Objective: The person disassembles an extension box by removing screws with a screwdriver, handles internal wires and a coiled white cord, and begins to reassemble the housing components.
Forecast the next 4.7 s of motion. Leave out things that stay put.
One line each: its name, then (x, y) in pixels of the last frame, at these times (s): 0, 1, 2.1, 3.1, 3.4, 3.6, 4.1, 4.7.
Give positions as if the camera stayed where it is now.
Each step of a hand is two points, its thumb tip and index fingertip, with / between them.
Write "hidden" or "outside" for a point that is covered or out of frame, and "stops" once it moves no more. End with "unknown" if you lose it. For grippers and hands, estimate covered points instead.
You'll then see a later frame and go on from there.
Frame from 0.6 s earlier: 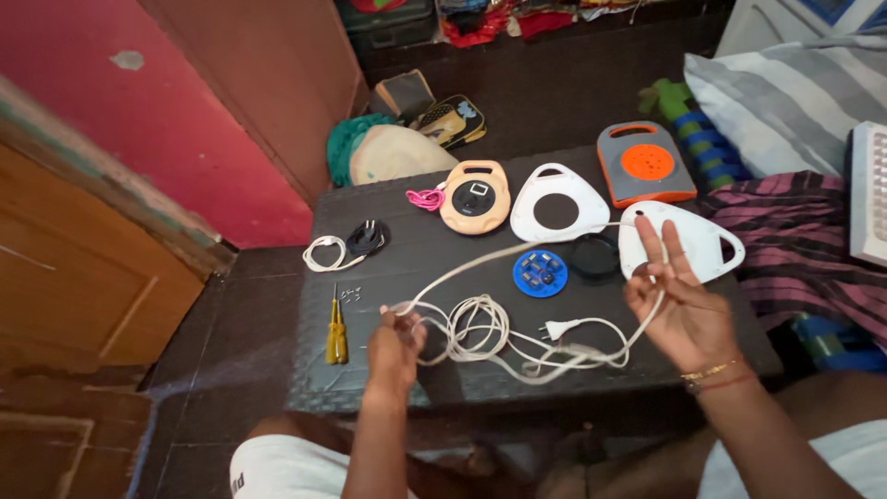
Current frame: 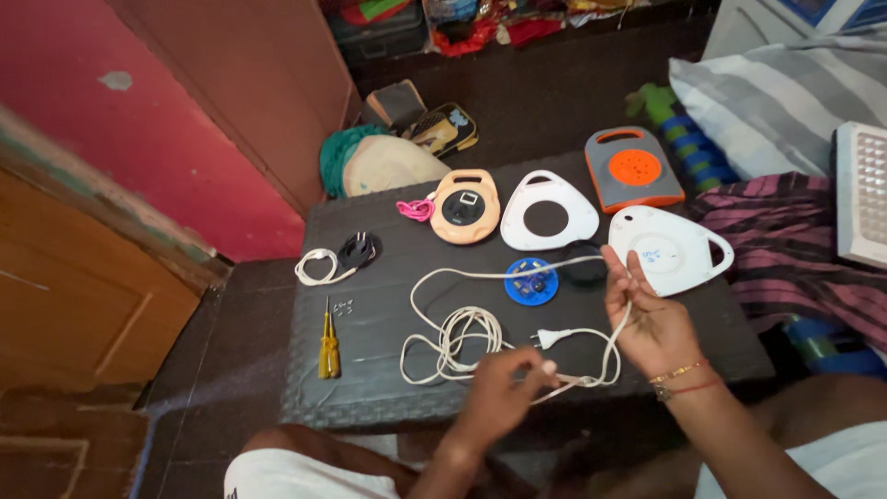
white power cord with plug: (471, 341) (435, 348) (494, 332) (498, 358) (497, 357) (484, 352) (462, 350) (452, 344)
white triangular housing back cover: (665, 249) (665, 249) (665, 249) (666, 254) (663, 286) (689, 275) (556, 295) (535, 304)
left hand: (557, 371)/(555, 373) (446, 303)/(460, 302) (558, 381)/(562, 407) (658, 324)/(655, 295) (666, 336)/(666, 324) (665, 308)/(666, 297) (524, 346)/(501, 329) (522, 371)/(507, 341)
right hand: (633, 281)/(626, 250) (549, 370)/(536, 380) (651, 269)/(619, 290) (755, 291)/(799, 254) (755, 286)/(720, 286) (769, 282)/(727, 282) (668, 305)/(646, 316) (638, 280)/(620, 294)

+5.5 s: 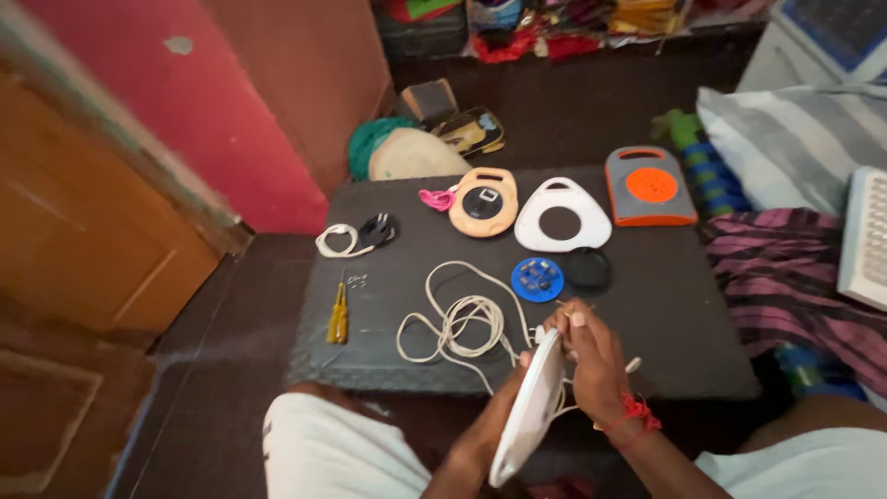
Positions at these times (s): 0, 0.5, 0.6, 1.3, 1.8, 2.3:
white power cord with plug: (473, 327) (469, 329) (467, 328) (435, 336) (457, 329) (461, 322)
white triangular housing back cover: (529, 406) (548, 403) (547, 398) (502, 420) (514, 391) (517, 383)
left hand: (525, 356)/(559, 353) (540, 377)/(547, 358) (535, 369)/(536, 342) (504, 378)/(507, 349) (510, 367)/(512, 341) (512, 363)/(512, 331)
right hand: (577, 310)/(561, 335) (563, 317)/(549, 331) (562, 322)/(550, 323) (516, 348)/(512, 336) (530, 346)/(524, 338) (525, 326)/(522, 314)

